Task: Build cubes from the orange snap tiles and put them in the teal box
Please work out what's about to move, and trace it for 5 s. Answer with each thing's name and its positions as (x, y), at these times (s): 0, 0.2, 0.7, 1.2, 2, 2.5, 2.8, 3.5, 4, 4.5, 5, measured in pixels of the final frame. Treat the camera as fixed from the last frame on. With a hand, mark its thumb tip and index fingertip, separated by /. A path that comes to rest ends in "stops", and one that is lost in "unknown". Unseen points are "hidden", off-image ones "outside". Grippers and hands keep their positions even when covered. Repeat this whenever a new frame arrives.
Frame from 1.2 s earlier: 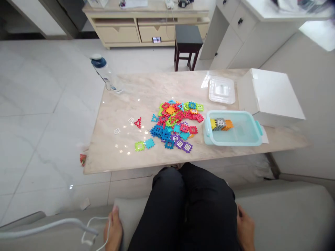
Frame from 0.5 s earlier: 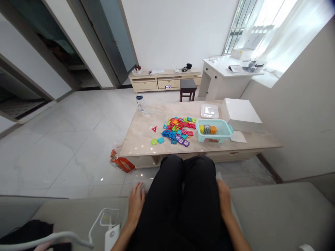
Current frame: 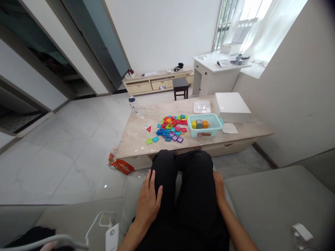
solid orange square snap tile: (168, 120) (168, 120) (168, 120) (168, 120) (168, 118) (165, 147) (164, 146) stops
orange snap tile with white window: hidden hidden hidden hidden hidden hidden hidden hidden hidden (182, 132) (172, 140)
left hand: (159, 187)/(154, 172) (161, 185)/(155, 171) (165, 177)/(156, 161) (167, 155)/(167, 150) (158, 153)/(161, 152) (160, 149)/(160, 145) (161, 147)/(161, 145) (163, 153)/(165, 151) (161, 154)/(163, 153) (160, 152)/(162, 151) (170, 140)/(170, 139)
right hand: (210, 178)/(205, 173) (210, 177)/(205, 174) (210, 177)/(206, 175) (173, 124)/(174, 120) (169, 118)/(170, 120) (167, 147)/(165, 149) (165, 150)/(165, 146) (183, 136)/(183, 132) (181, 135)/(181, 131) (184, 133)/(182, 129) (171, 139)/(171, 138)

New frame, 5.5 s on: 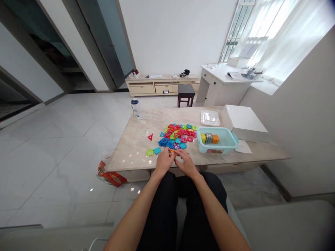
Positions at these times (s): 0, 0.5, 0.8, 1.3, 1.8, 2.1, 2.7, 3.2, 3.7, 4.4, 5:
solid orange square snap tile: (170, 158) (170, 158) (170, 158) (169, 159) (179, 163) (180, 170) (184, 169) (183, 181) (184, 175) (182, 171) (181, 168)
orange snap tile with white window: (172, 151) (179, 156) (173, 159) (171, 159) (181, 162) (180, 169) (184, 168) (185, 171) (185, 174) (183, 171) (181, 168)
left hand: (173, 153)/(172, 152) (170, 181)/(168, 169) (171, 188)/(170, 174) (169, 187)/(169, 175) (172, 168)/(175, 166) (183, 169)/(182, 172) (187, 174)/(189, 173) (188, 176)/(187, 180) (188, 177)/(185, 179) (187, 174)/(184, 174) (185, 172)/(182, 167)
right hand: (175, 158)/(173, 151) (177, 160)/(177, 153) (172, 163)/(170, 156) (169, 163)/(168, 157) (179, 166)/(181, 155) (183, 173)/(183, 163) (181, 175)/(182, 164) (180, 182)/(184, 170) (181, 181)/(182, 169) (180, 180)/(182, 168) (179, 180)/(186, 163)

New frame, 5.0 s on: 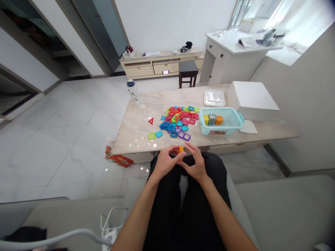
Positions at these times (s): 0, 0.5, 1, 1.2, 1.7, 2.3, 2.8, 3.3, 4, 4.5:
solid orange square snap tile: (181, 149) (182, 153) (183, 155) (182, 148) (168, 143) (170, 143) (172, 142) (172, 139) stops
orange snap tile with white window: (181, 149) (183, 153) (184, 154) (182, 147) (168, 142) (170, 143) (172, 142) (173, 138) stops
left hand: (185, 153)/(183, 148) (187, 158)/(186, 152) (187, 160)/(185, 154) (182, 153)/(180, 148) (163, 144)/(163, 145) (168, 141)/(167, 140) (171, 145)/(174, 136) (174, 141)/(174, 133) stops
right hand: (179, 160)/(186, 145) (182, 160)/(182, 149) (181, 159)/(181, 150) (180, 153)/(179, 145) (167, 148)/(169, 136) (170, 141)/(170, 141) (173, 138)/(173, 139) (177, 134)/(172, 137) (174, 138)/(169, 140) (175, 135)/(171, 139)

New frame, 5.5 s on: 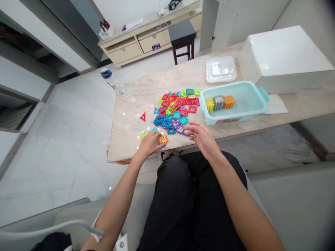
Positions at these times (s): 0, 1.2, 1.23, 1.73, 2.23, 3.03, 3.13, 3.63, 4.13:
left hand: (165, 143)/(162, 137) (167, 146)/(164, 135) (167, 148)/(165, 139) (180, 187)/(182, 172) (176, 193)/(177, 178) (155, 181)/(158, 169) (155, 180)/(158, 169) (159, 178)/(161, 169) (159, 174)/(162, 167)
right hand: (191, 126)/(190, 125) (194, 125)/(192, 126) (194, 125)/(192, 126) (176, 141)/(178, 141) (180, 144)/(182, 143) (176, 102)/(175, 100) (176, 100)/(176, 97) (177, 104)/(173, 93) (179, 106)/(178, 96)

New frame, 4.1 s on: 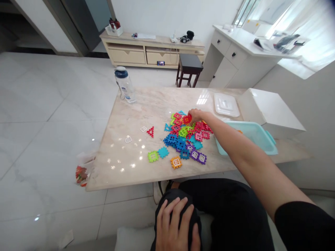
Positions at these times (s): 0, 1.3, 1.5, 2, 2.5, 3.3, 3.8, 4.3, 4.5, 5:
solid orange square snap tile: (187, 119) (184, 121) (186, 122) (187, 120) (200, 135) (192, 184) (206, 186) (209, 196) (207, 192) (208, 196)
left hand: (188, 219)/(193, 207) (190, 222)/(196, 207) (190, 222)/(196, 208) (189, 220)/(195, 207) (188, 223)/(193, 209) (192, 187)/(188, 176) (206, 195)/(204, 176) (210, 202)/(206, 181) (210, 201)/(204, 181) (214, 206)/(207, 185)
right hand: (190, 127)/(188, 117) (187, 124)/(187, 124) (187, 124)/(191, 126) (189, 123)/(192, 124) (203, 138)/(200, 138) (197, 192)/(186, 179) (201, 183)/(193, 181) (209, 202)/(194, 192) (208, 206)/(193, 193) unknown

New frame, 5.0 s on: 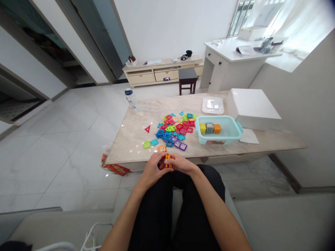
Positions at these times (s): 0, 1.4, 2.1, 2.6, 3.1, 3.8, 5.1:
solid orange square snap tile: (168, 160) (160, 186) (116, 237) (113, 220) (121, 225) (147, 169) (154, 145)
left hand: (173, 168)/(170, 155) (164, 194)/(162, 174) (117, 242)/(117, 225) (108, 238)/(113, 218) (117, 244)/(123, 213) (146, 176)/(143, 165) (152, 143)/(158, 144)

